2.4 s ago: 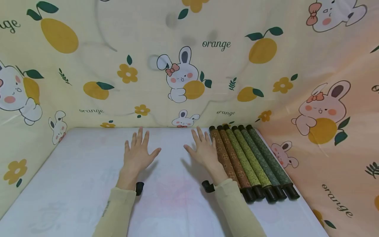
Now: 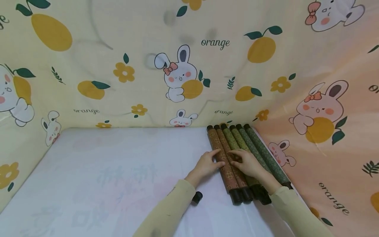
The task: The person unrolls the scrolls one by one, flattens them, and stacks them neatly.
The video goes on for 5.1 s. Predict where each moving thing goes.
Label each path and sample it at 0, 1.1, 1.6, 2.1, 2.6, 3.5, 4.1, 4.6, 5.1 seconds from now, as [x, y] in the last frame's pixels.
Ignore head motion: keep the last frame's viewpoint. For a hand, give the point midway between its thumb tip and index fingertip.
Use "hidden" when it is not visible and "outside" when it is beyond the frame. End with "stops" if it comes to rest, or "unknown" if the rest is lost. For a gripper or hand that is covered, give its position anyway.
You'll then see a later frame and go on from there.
brown patterned scroll: [228, 161] [210, 161] [181, 167] [163, 174] stops
left hand: [226, 156] [211, 157] [181, 163] [163, 169] [167, 170] [165, 173] [157, 169] [153, 170] [152, 168]
right hand: [233, 156] [219, 156] [189, 161] [171, 167] [171, 169] [178, 170] [181, 168] [183, 166] [189, 164]

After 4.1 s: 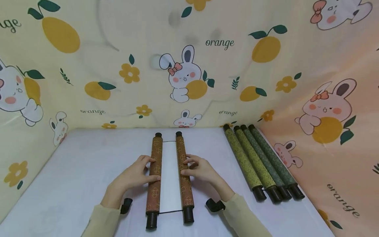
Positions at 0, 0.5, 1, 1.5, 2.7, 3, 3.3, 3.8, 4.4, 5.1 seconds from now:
left hand: [161, 169] [158, 170] [156, 168] [155, 168] [149, 169] [147, 169] [143, 174] [134, 173] [132, 178] [126, 181]
right hand: [185, 168] [188, 166] [193, 165] [193, 166] [204, 169] [206, 170] [211, 172] [217, 172] [220, 177] [228, 176]

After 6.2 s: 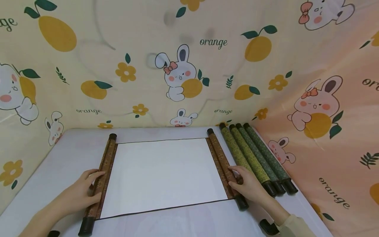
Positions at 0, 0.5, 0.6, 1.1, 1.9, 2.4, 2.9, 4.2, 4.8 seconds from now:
brown patterned scroll: [163, 174] [163, 174] [163, 175] [162, 174] [160, 163] [159, 160] stops
left hand: [108, 183] [105, 186] [106, 187] [100, 185] [101, 172] [103, 168] [104, 169] [185, 145] [233, 152]
right hand: [231, 174] [230, 177] [230, 178] [232, 175] [227, 167] [224, 163] [223, 165] [256, 154] [261, 160]

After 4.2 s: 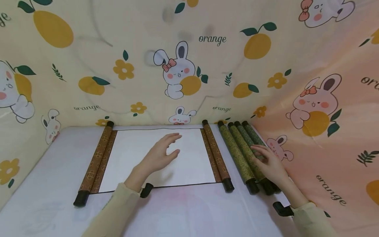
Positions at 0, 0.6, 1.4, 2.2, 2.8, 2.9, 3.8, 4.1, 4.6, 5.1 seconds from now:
yellow-green patterned scroll: [243, 155] [243, 155] [243, 154] [241, 155] [245, 150] [244, 146] [202, 147] [182, 160] [168, 164] [167, 156]
left hand: [184, 144] [231, 150] [244, 153] [247, 158] [248, 156] [246, 153] [202, 160] [183, 170] [170, 174] [167, 168]
right hand: [254, 152] [259, 158] [255, 163] [252, 162] [255, 159] [254, 157] [211, 160] [192, 170] [177, 175] [178, 167]

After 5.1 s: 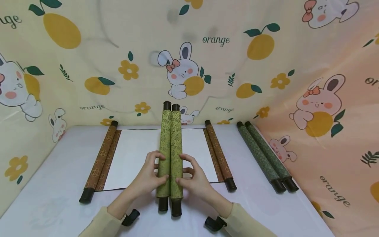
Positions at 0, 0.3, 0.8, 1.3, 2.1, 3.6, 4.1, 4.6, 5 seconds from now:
yellow-green patterned scroll: [171, 155] [171, 153] [172, 152] [172, 151] [173, 150] [174, 147] [177, 146] [175, 148] [173, 147]
left hand: [170, 167] [170, 165] [169, 161] [169, 159] [162, 154] [154, 149] [152, 150] [150, 151] [148, 150]
right hand: [181, 166] [185, 165] [185, 161] [186, 163] [193, 159] [200, 151] [204, 150] stops

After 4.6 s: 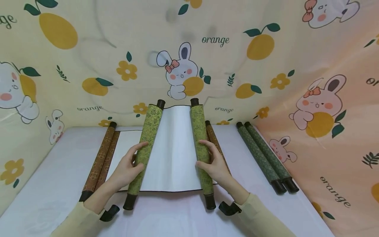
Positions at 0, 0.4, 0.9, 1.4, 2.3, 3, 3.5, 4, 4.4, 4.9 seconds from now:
yellow-green patterned scroll: [174, 149] [172, 148] [171, 149] [171, 152] [166, 151] [165, 152] [164, 154] stops
left hand: [149, 153] [147, 151] [143, 150] [138, 150] [127, 147] [119, 145] [118, 144] [116, 146] [112, 146] [109, 147]
right hand: [202, 151] [203, 151] [207, 149] [212, 146] [214, 145] [217, 144] [219, 146] [224, 145] [221, 147] [223, 145]

